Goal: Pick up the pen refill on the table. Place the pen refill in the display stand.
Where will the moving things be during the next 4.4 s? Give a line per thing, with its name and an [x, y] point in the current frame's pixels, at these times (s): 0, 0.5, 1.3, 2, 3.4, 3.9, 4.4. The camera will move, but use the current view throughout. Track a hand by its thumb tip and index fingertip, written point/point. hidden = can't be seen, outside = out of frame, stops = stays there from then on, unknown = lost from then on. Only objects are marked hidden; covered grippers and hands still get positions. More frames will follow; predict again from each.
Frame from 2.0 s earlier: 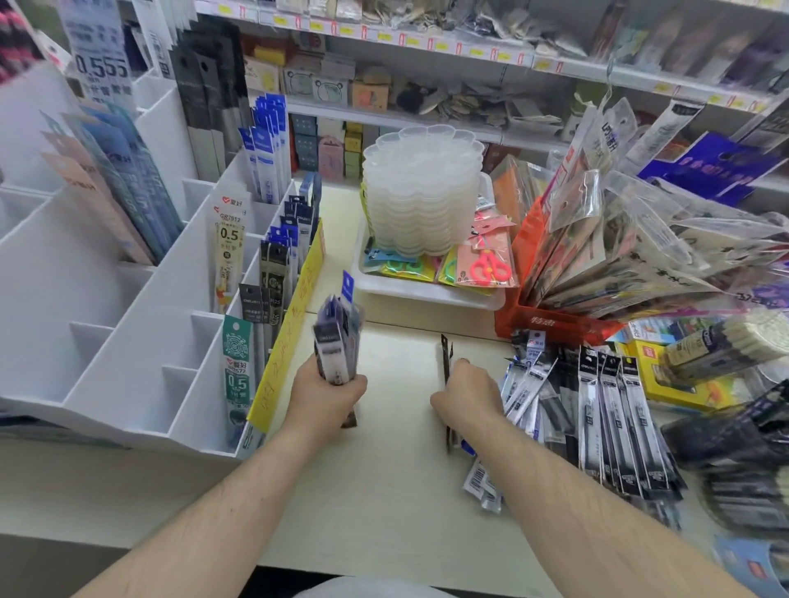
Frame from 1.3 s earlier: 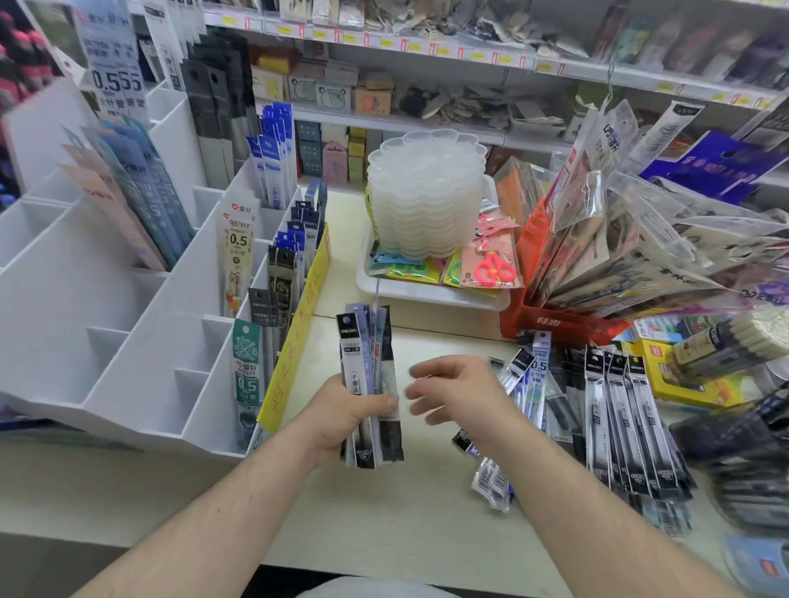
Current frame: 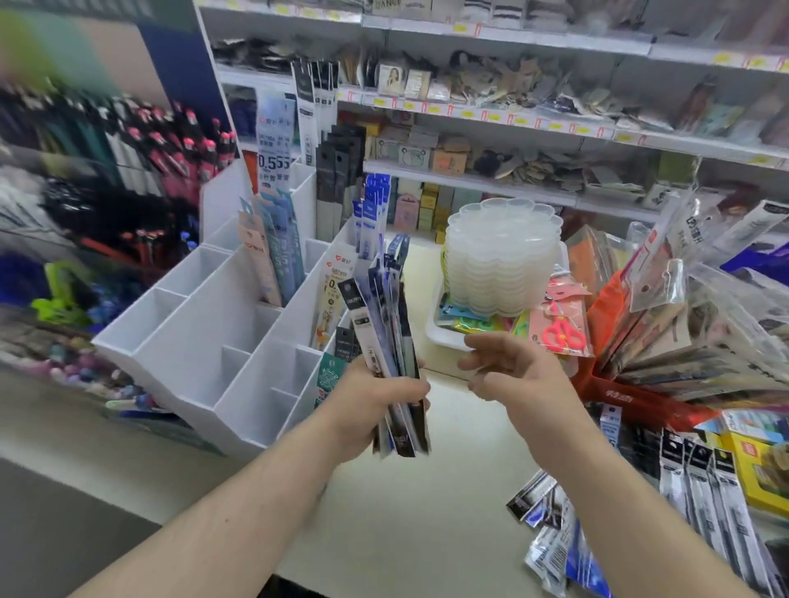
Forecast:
bunch of packaged pen refills: [388, 358] [310, 267] [223, 229] [201, 209] [282, 262] [288, 291] [308, 296]
black pen refill pack: [411, 358] [375, 315] [299, 224] [230, 202] [314, 255] [314, 284] [335, 293]
navy-topped pen refill pack: hidden [357, 233] [325, 194] [313, 258] [435, 246] [386, 266] [380, 267]
blue and white pen refill pack: hidden hidden [246, 87] [178, 46] [286, 137] [288, 175] [325, 185]
black and white Deli refill pack: [374, 358] [288, 263] [195, 221] [173, 206] [262, 264] [268, 295] [289, 297]
pink pen refill pack: hidden hidden [252, 216] [200, 172] [287, 230] [291, 262] [317, 267]
left hand: [426, 397]/[424, 370] [345, 314]/[364, 275] [240, 260]/[285, 240] [234, 235]/[249, 198] [316, 290]/[323, 262] [319, 314]/[323, 287] [335, 324]/[344, 294]
right hand: [475, 394]/[459, 347] [315, 257]/[339, 281] [299, 195]/[279, 189] [267, 198]/[286, 223] [447, 236]/[439, 248] [387, 270]/[391, 284] [393, 271]/[395, 274]

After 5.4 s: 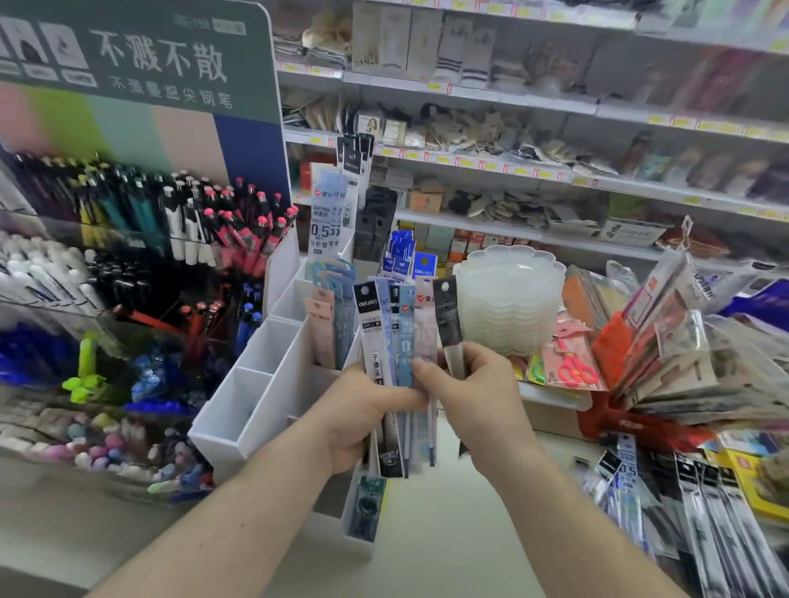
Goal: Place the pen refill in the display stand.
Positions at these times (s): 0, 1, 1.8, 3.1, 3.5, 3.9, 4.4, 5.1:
bunch of packaged pen refills: [402, 376] [397, 378] [391, 379] [384, 369] [382, 370] [379, 371] [386, 381] [395, 387]
black pen refill pack: [454, 358] [471, 361] [490, 372] [432, 261] [397, 276] [408, 278] [423, 349] [465, 343]
blue and white pen refill pack: [424, 271] [418, 298] [425, 350] [411, 283] hidden hidden hidden hidden
black and white Deli refill pack: [378, 376] [382, 378] [378, 379] [371, 371] [370, 373] [369, 373] [382, 382] [401, 381]
black and white Deli refill pack: hidden [400, 347] [402, 369] [396, 366] [396, 366] [394, 368] [403, 359] [417, 346]
pink pen refill pack: [427, 364] [444, 371] [472, 411] hidden hidden hidden hidden [450, 338]
teal pen refill pack: [407, 358] [423, 365] [456, 368] hidden hidden hidden hidden hidden
left hand: [428, 404]/[433, 367] [435, 394]/[426, 365] [424, 399]/[424, 372] [418, 388]/[415, 375] [417, 386]/[413, 376] [413, 381]/[410, 377] [420, 414]/[431, 387] [419, 419]/[429, 387]
right hand: [413, 359]/[422, 365] [436, 364]/[442, 365] [455, 388]/[442, 373] [415, 258]/[421, 286] [390, 282]/[398, 294] [399, 292]/[403, 301] [370, 381]/[409, 386] [424, 351]/[430, 367]

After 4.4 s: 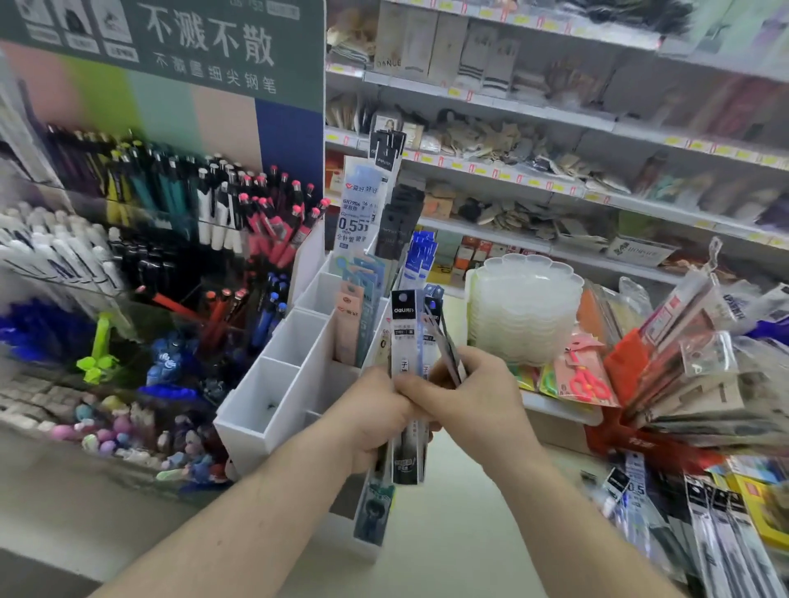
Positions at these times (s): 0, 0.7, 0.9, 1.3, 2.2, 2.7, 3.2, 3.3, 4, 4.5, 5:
black pen refill pack: [451, 351] [492, 349] [498, 359] [500, 356] [526, 345] [521, 316] [477, 341] [477, 340] [530, 333] [535, 329] [517, 320]
black and white Deli refill pack: [406, 382] [424, 383] [425, 380] [423, 380] [412, 365] [410, 368] [416, 367] [422, 371] [465, 356] [450, 369] [451, 368]
black and white Deli refill pack: [427, 361] [443, 348] [453, 345] [450, 349] [477, 363] [483, 373] [470, 413] [468, 414] [482, 398] [473, 378] [462, 374]
pink pen refill pack: hidden [477, 342] [483, 346] [489, 356] [515, 339] [508, 310] [461, 342] [461, 341] [515, 333] [519, 323] [506, 315]
left hand: [443, 418]/[453, 391] [442, 422]/[451, 391] [443, 416]/[450, 387] [444, 418]/[449, 390] [433, 402]/[436, 381] [431, 402]/[437, 381] [439, 409]/[451, 369] [442, 410]/[454, 370] [437, 386]/[433, 373] [454, 405]/[431, 372] [461, 408]/[434, 372]
right hand: [395, 380]/[435, 388] [449, 354]/[455, 371] [453, 347]/[458, 365] [457, 354]/[461, 360] [480, 335]/[481, 340] [469, 318]/[473, 330] [422, 367]/[431, 353] [418, 369]/[429, 353] [462, 339]/[460, 331] [480, 302]/[490, 337] [475, 299]/[472, 324]

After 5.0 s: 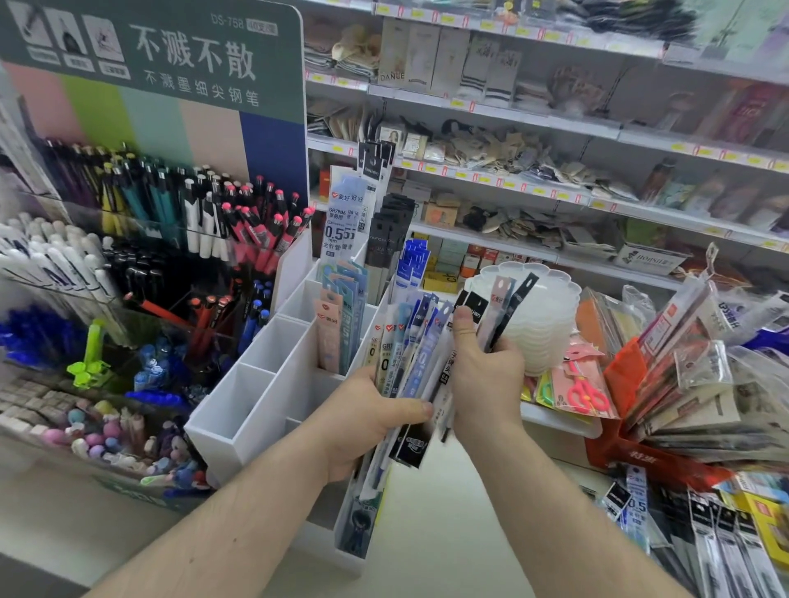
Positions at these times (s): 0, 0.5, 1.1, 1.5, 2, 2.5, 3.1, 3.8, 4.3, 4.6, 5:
bunch of packaged pen refills: [399, 382] [384, 366] [292, 237] [288, 247] [292, 250] [297, 250] [308, 253] [414, 280] [427, 311] [418, 318] [405, 315]
black pen refill pack: [501, 328] [545, 328] [483, 137] [402, 137] [398, 144] [369, 177] [424, 209] [520, 265] [527, 284] [555, 306] [522, 301]
black and white Deli refill pack: [434, 376] [474, 328] [404, 179] [373, 172] [371, 186] hidden hidden hidden hidden hidden hidden
black and white Deli refill pack: [445, 382] [477, 342] [408, 189] [377, 181] [375, 193] hidden hidden hidden hidden hidden hidden
pink pen refill pack: [489, 323] [529, 334] [463, 140] [388, 135] [386, 147] hidden hidden [492, 306] [507, 313] [534, 321] [493, 333]
pale blue 0.5 refill pack: [417, 364] [396, 357] [310, 237] [302, 247] [308, 249] [314, 249] [321, 252] [436, 274] [459, 310] [500, 319] [455, 324]
blue and white pen refill pack: hidden hidden hidden hidden hidden hidden hidden hidden hidden [456, 323] [439, 322]
left hand: [440, 417]/[419, 381] [413, 373]/[417, 360] [337, 235]/[343, 220] [327, 242]/[332, 229] [331, 243]/[337, 229] [339, 245]/[341, 232] [347, 250]/[356, 238] [477, 289]/[444, 283] [450, 330]/[462, 314] [438, 338]/[446, 320] [438, 314]/[443, 320]
right hand: [458, 306]/[456, 332] [493, 311]/[500, 328] [423, 154]/[426, 177] [383, 151]/[397, 181] [382, 163]/[392, 186] [368, 193]/[375, 200] [380, 193]/[381, 197] [470, 275]/[474, 282] [460, 291]/[473, 304] [492, 287]/[484, 290] [462, 299]/[449, 299]

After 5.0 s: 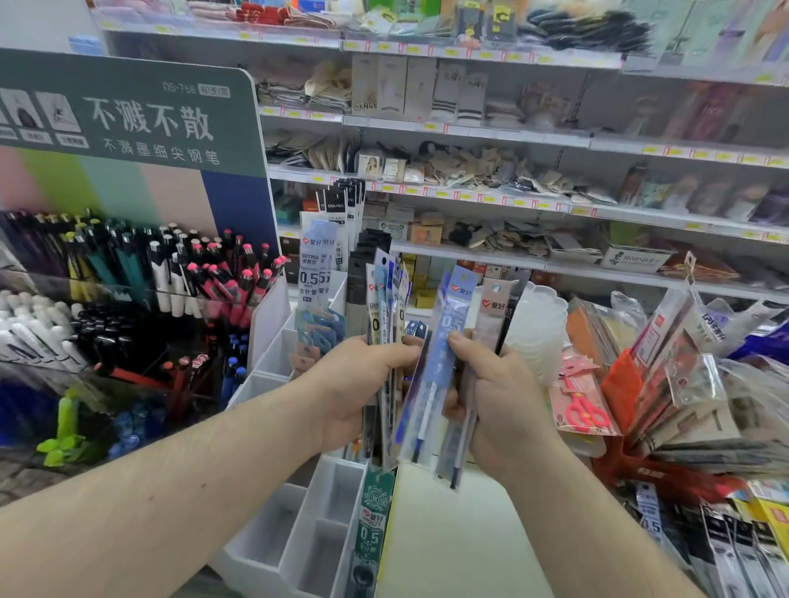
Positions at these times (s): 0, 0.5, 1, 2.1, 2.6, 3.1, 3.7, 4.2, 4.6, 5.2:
bunch of packaged pen refills: [387, 358] [405, 357] [403, 355] [399, 350] [398, 352] [406, 360] [412, 368] [406, 365] [408, 366] [284, 293]
black pen refill pack: [503, 335] [503, 344] [524, 353] [524, 314] [527, 343] [520, 344] [516, 350] [528, 347] [518, 351] [538, 370]
pink pen refill pack: [477, 370] [478, 376] [488, 380] [441, 349] [439, 347] [458, 330] [459, 311] [485, 295] hidden hidden
teal pen refill pack: hidden hidden hidden [479, 382] [482, 358] [460, 371] [461, 375] [468, 368] [458, 369] [500, 334]
pale blue 0.5 refill pack: [438, 364] [431, 352] [430, 348] [418, 342] [419, 344] [433, 342] [442, 356] hidden hidden hidden
blue and white pen refill pack: [422, 364] [425, 362] [412, 366] [403, 367] [400, 371] [411, 379] [420, 381] [424, 372] [426, 377] [310, 285]
left hand: [420, 355]/[427, 358] [431, 385]/[437, 365] [439, 378]/[425, 352] [432, 380]/[433, 353] [437, 381]/[425, 352] [447, 388]/[441, 364] [448, 378]/[451, 363] [448, 371]/[446, 365] [440, 395]/[447, 372] [330, 303]/[338, 295]
right hand: [443, 337]/[430, 339] [448, 324]/[442, 344] [483, 328]/[461, 340] [486, 323]/[471, 344] [491, 302]/[496, 323] [475, 314]/[487, 322] [458, 319]/[479, 311] [477, 307]/[499, 319] [466, 311]/[490, 314] [488, 319]/[497, 336]

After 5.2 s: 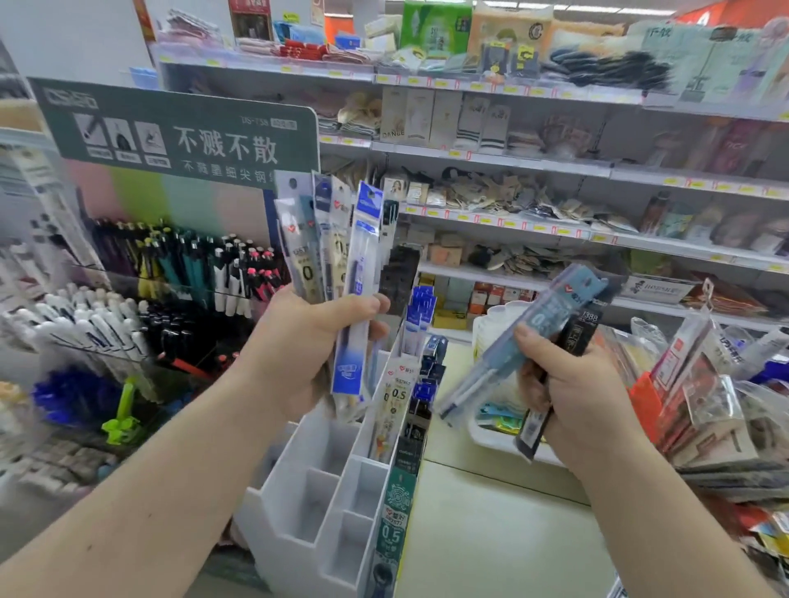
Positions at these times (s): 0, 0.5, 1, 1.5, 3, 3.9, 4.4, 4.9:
bunch of packaged pen refills: [335, 296] [264, 343] [269, 350] [270, 355] [427, 353] [362, 312] [288, 320] [310, 309]
black pen refill pack: [558, 376] [437, 346] [388, 351] [364, 370] [518, 335] [554, 336] [512, 295] [426, 324]
teal pen refill pack: [524, 343] [393, 350] [362, 354] [358, 360] hidden hidden [351, 358] hidden
blue and white pen refill pack: [357, 290] [285, 332] [288, 339] [288, 342] [478, 347] [511, 339] [480, 300] [415, 320]
left hand: [373, 306]/[382, 299] [302, 339]/[311, 333] [304, 342]/[308, 328] [305, 344]/[309, 331] [459, 362]/[466, 341] [395, 324]/[397, 296] [311, 315]/[323, 314] [333, 306]/[343, 298]
right hand: [513, 329]/[521, 344] [383, 355]/[383, 363] [355, 359]/[360, 373] [341, 385]/[348, 399] [475, 315]/[468, 318] [515, 309]/[506, 333] [472, 294]/[473, 313] [413, 326]/[417, 339]

